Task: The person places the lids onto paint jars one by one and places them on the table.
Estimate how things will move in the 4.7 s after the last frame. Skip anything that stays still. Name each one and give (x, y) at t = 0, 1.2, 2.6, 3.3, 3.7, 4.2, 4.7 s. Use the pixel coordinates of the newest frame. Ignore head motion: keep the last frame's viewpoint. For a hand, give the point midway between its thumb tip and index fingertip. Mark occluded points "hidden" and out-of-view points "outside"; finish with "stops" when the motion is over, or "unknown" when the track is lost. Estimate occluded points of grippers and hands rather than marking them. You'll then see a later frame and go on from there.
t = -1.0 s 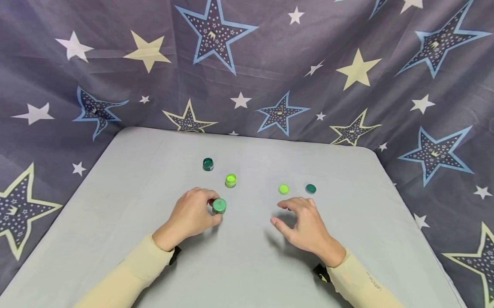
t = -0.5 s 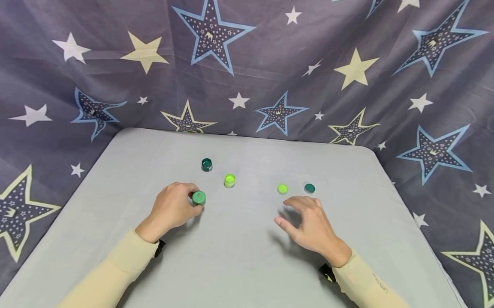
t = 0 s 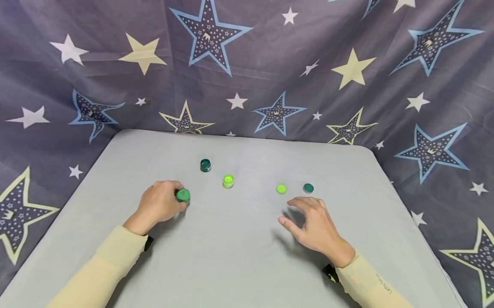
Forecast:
left hand: (180, 199) (183, 187) (196, 163) (200, 166) stops
right hand: (277, 211) (280, 210) (284, 201) stops

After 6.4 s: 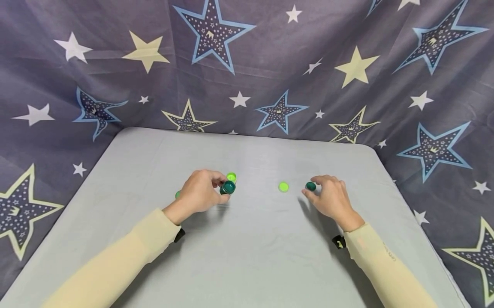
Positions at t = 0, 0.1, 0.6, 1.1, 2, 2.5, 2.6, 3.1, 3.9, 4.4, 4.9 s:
dark teal paint jar: (227, 188) (228, 190) (231, 197) (233, 203) (234, 207) (235, 208) (236, 208) (237, 209) (238, 210) (239, 210) (242, 213)
dark teal jar lid: (311, 186) (311, 186) (311, 186) (311, 185) (311, 184) (308, 185) (307, 185) (301, 187) (291, 193) (285, 197) (278, 202)
left hand: (224, 191) (225, 193) (227, 199) (228, 207) (230, 210) (230, 212) (230, 212) (232, 213) (233, 213) (235, 215) (237, 217)
right hand: (300, 185) (300, 185) (302, 185) (303, 184) (303, 185) (299, 185) (298, 185) (292, 188) (282, 194) (276, 199) (269, 204)

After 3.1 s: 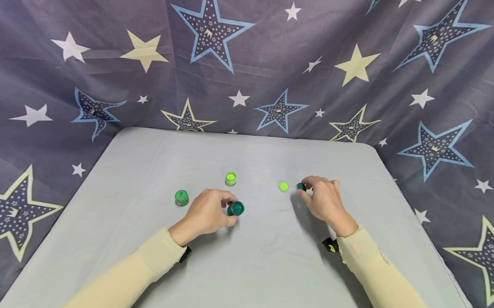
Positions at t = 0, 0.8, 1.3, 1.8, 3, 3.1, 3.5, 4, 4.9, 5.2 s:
dark teal paint jar: (236, 209) (238, 210) (238, 210) (242, 213) (247, 218) (247, 218) (247, 219) stops
dark teal jar lid: (301, 187) (291, 193) (285, 197) (278, 202) (263, 214) (262, 215) (258, 217) stops
left hand: (232, 213) (233, 213) (234, 215) (237, 217) (242, 221) (243, 221) stops
right hand: (292, 187) (282, 193) (276, 199) (269, 204) (255, 215) (254, 216) (251, 217) (248, 220) stops

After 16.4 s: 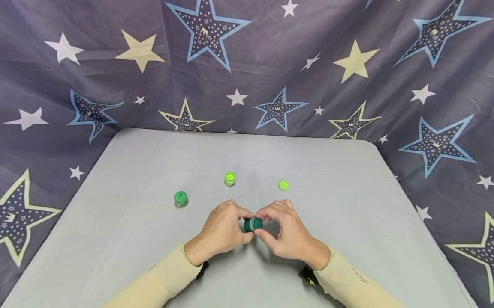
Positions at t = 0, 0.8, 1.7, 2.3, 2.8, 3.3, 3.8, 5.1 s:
dark teal paint jar: (249, 225) (248, 222) (231, 207) (213, 199) (210, 200) (210, 201) stops
dark teal jar lid: (257, 223) (255, 221) (235, 204) (215, 196) (211, 197) (210, 198) (209, 199) hidden
left hand: (249, 227) (246, 225) (227, 209) (209, 201) (203, 202) (201, 202) (201, 203) (224, 175)
right hand: (249, 225) (249, 220) (255, 216) (263, 213) (270, 210) (275, 212) (278, 213) (282, 208)

